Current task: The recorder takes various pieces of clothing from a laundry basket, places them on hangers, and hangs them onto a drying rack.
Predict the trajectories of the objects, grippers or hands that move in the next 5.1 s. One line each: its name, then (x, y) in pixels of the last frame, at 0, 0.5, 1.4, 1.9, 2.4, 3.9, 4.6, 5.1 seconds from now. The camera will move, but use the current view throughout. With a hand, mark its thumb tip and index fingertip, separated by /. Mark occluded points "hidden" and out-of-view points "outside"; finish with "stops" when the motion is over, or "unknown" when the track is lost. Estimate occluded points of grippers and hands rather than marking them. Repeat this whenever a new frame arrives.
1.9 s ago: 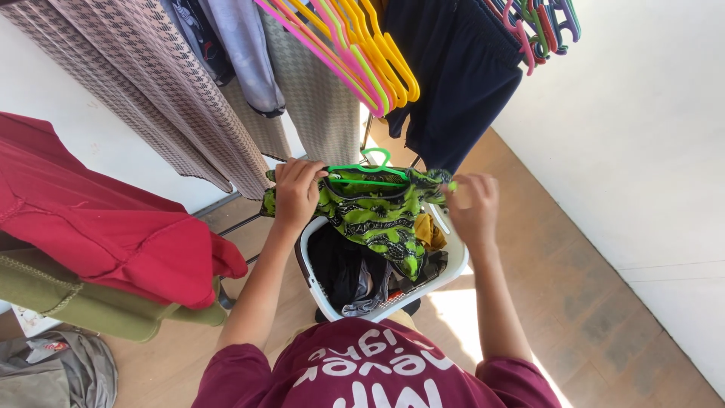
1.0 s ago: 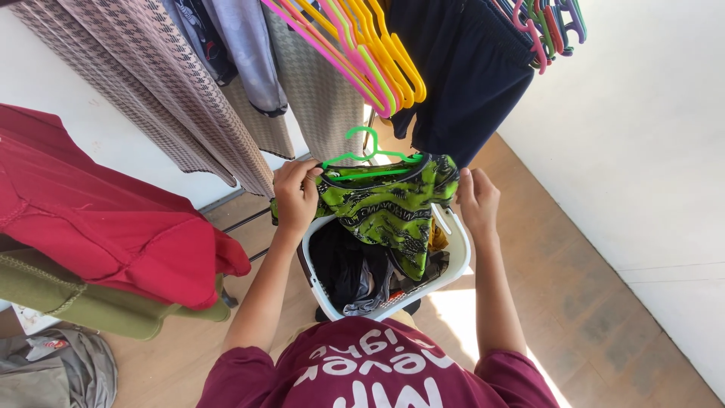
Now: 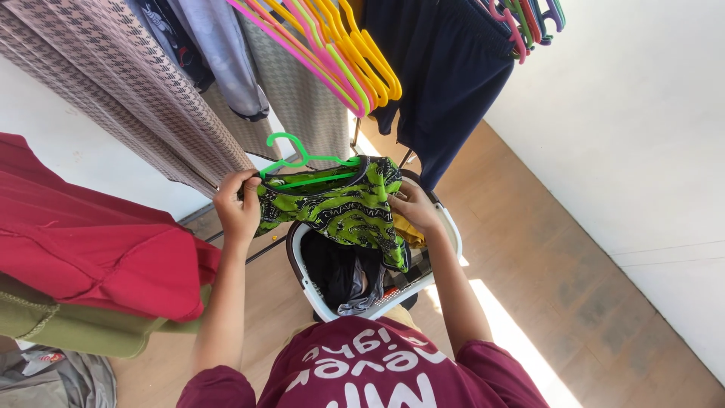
green patterned shirt: (338, 204) (322, 202) (348, 208) (338, 205) (333, 209) (397, 198) (395, 195) (404, 164)
green plastic hanger: (306, 165) (289, 159) (300, 163) (298, 161) (303, 169) (424, 142) (430, 133) (475, 120)
left hand: (258, 174)/(254, 174) (240, 172)/(237, 170) (249, 169)/(246, 168) (248, 172)/(244, 172) (250, 175)/(247, 176) (339, 120)/(336, 115) (326, 184)/(293, 173) (323, 199)/(323, 190)
right hand: (390, 192)/(385, 185) (427, 184)/(418, 188) (465, 181)/(465, 181) (442, 203)/(437, 196) (405, 187)/(399, 188) (448, 112)/(434, 116) (416, 153)/(452, 112) (463, 129)/(515, 99)

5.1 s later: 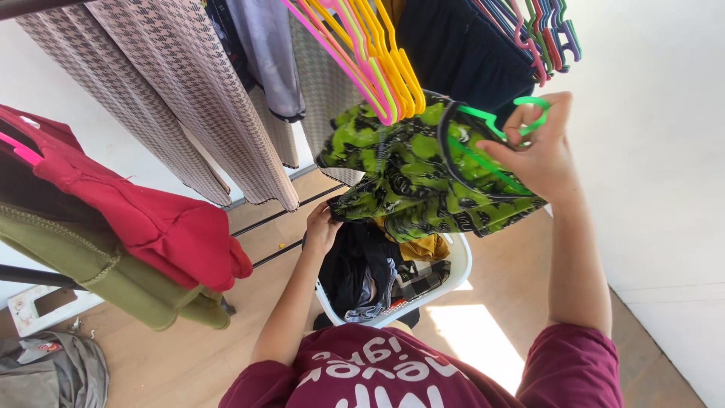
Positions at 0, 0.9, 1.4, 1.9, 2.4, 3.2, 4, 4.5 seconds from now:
green patterned shirt: (419, 176) (450, 184) (421, 182) (428, 202) (424, 196) (402, 191) (421, 190) (414, 208)
green plastic hanger: (493, 136) (545, 145) (464, 138) (449, 155) (443, 155) (425, 128) (443, 137) (445, 167)
left hand: (335, 207)/(336, 198) (311, 211)/(300, 210) (308, 197)/(300, 198) (377, 149)/(378, 133) (376, 131)/(375, 131) (346, 122)/(347, 117) (352, 111)/(355, 118) (377, 155)/(375, 139)
right hand: (481, 144)/(531, 119) (544, 140)/(596, 121) (470, 136)/(501, 113) (469, 114)/(466, 134) (454, 128)/(457, 144) (486, 144)/(485, 133) (487, 160)/(491, 153) (476, 184)/(480, 176)

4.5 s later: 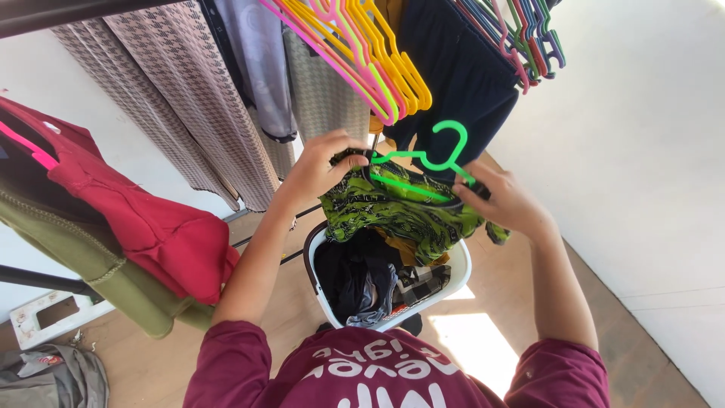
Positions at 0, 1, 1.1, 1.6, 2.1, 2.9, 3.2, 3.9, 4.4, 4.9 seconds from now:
green patterned shirt: (402, 210) (273, 136) (271, 134) (215, 152) (189, 185) stops
green plastic hanger: (428, 169) (178, 12) (177, 40) (80, 56) (70, 71) stops
yellow plastic hanger: hidden hidden hidden hidden hidden (439, 47) (484, 7) (444, 223) (448, 222) (437, 228)
mustard yellow garment: (410, 250) (410, 250) (410, 250) (410, 250) (410, 250) (410, 250) (410, 250) (410, 250) (413, 232) (389, 231)
bunch of pink and yellow hangers: (365, 60) (365, 60) (365, 60) (365, 60) (365, 60) (396, 28) (429, 29) (472, 45) stops
left hand: (366, 161)/(364, 146) outside outside (5, 31)/outside outside outside outside (377, 201)/(380, 198) (389, 220)/(387, 215) (340, 200)/(337, 198)
right hand: (461, 186)/(465, 178) (268, 37)/outside (249, 56)/(232, 20) (148, 86)/(156, 66) outside (421, 7)/(419, 22) outside/(486, 12) (453, 231)/(449, 235) (454, 223)/(444, 221) (434, 231)/(430, 220)

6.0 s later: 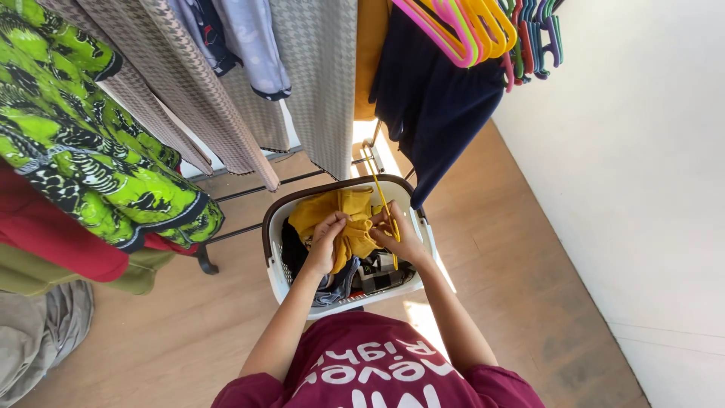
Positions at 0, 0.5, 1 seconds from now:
yellow plastic hanger: (384, 207) (378, 187) (421, 192)
mustard yellow garment: (342, 223) (318, 222) (327, 214)
left hand: (343, 220)/(349, 221) (344, 236)/(331, 212) (265, 228)/(257, 211)
right hand: (371, 230)/(383, 220) (355, 209)/(373, 198) (396, 193)/(413, 190)

